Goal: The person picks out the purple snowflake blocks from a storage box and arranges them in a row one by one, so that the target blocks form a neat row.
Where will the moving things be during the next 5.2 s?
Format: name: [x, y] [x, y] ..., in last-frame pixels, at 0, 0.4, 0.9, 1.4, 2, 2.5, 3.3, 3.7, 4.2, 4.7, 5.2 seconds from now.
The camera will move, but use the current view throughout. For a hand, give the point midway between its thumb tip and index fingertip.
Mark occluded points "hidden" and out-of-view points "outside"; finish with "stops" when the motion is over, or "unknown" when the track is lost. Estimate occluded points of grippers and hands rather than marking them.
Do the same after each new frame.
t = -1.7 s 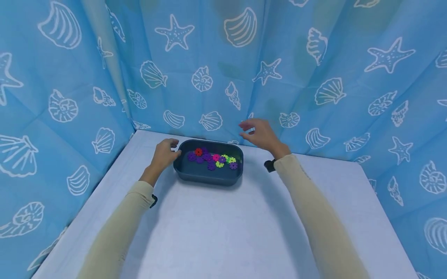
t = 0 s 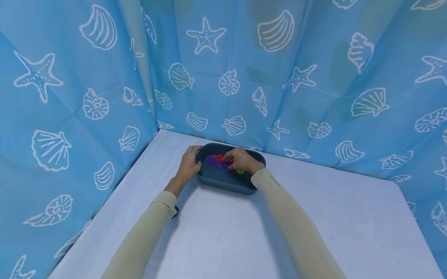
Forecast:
purple snowflake block: [228, 163] [227, 160] [263, 149] [277, 168] [279, 172] stops
purple snowflake block: [230, 164] [230, 164] [230, 164] [230, 164] [230, 164] [230, 164] hidden hidden [227, 163] [243, 148] [279, 155]
right hand: [228, 164] [229, 159] [261, 150] [275, 168] [277, 172] [266, 151] [226, 160] [229, 164] [228, 164] [241, 149] [275, 155]

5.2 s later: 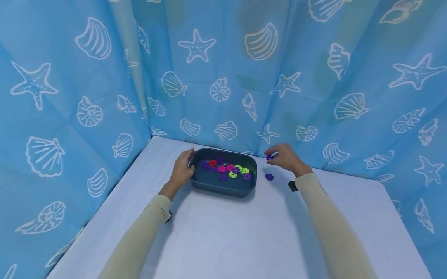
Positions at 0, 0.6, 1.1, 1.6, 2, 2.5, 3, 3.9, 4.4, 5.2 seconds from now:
purple snowflake block: [269, 157] [278, 176] stops
purple snowflake block: [205, 164] [205, 164] [205, 164] [205, 164] [205, 164] [205, 164] [204, 166] [205, 166] [207, 163] [248, 153]
right hand: [266, 158] [276, 176] [276, 177] [273, 169] [249, 149] [213, 158] [205, 167] [207, 167] [209, 162] [248, 153]

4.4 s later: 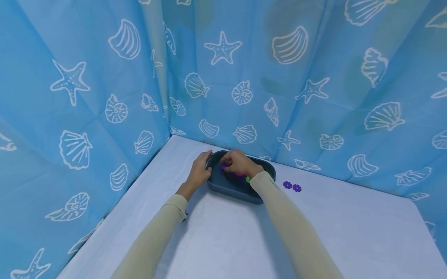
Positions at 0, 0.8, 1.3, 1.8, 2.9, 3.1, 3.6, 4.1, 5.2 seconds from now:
purple snowflake block: [224, 166] [267, 158] [302, 176] [308, 189] stops
right hand: [226, 165] [267, 158] [300, 176] [307, 187] [292, 168] [274, 159] [236, 166] [238, 169] [235, 172]

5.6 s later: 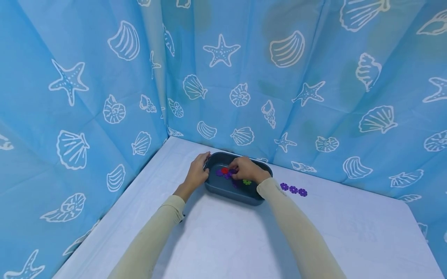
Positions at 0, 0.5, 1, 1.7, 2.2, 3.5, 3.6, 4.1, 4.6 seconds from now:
purple snowflake block: [233, 171] [259, 160] [302, 175] [313, 193] stops
purple snowflake block: [250, 177] [250, 177] [250, 177] [250, 177] [250, 177] [250, 177] [249, 176] [248, 175] [259, 167]
right hand: [233, 172] [259, 161] [299, 175] [311, 193] [306, 184] [249, 177] [249, 177] [246, 175] [258, 169]

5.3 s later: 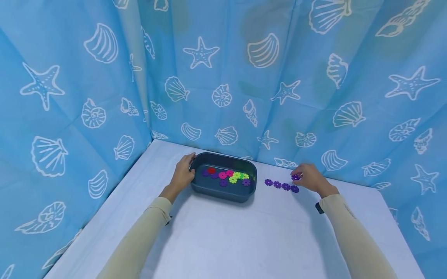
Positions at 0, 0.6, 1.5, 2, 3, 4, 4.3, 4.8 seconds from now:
purple snowflake block: [296, 177] [304, 189] stops
purple snowflake block: [247, 182] [247, 182] [247, 182] hidden hidden [243, 182] [242, 181] [248, 170]
right hand: [292, 178] [301, 190] [289, 175] [247, 170] [245, 181] [243, 182] [242, 182] [249, 171]

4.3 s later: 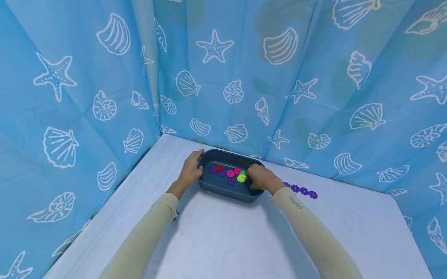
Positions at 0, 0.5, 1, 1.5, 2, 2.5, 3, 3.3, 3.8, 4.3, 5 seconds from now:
purple snowflake block: [250, 181] [257, 169] [302, 173] [323, 193] [324, 197] stops
right hand: [251, 181] [258, 171] [299, 174] [318, 194] [320, 196] [313, 184] [253, 170] [235, 176] [232, 181] stops

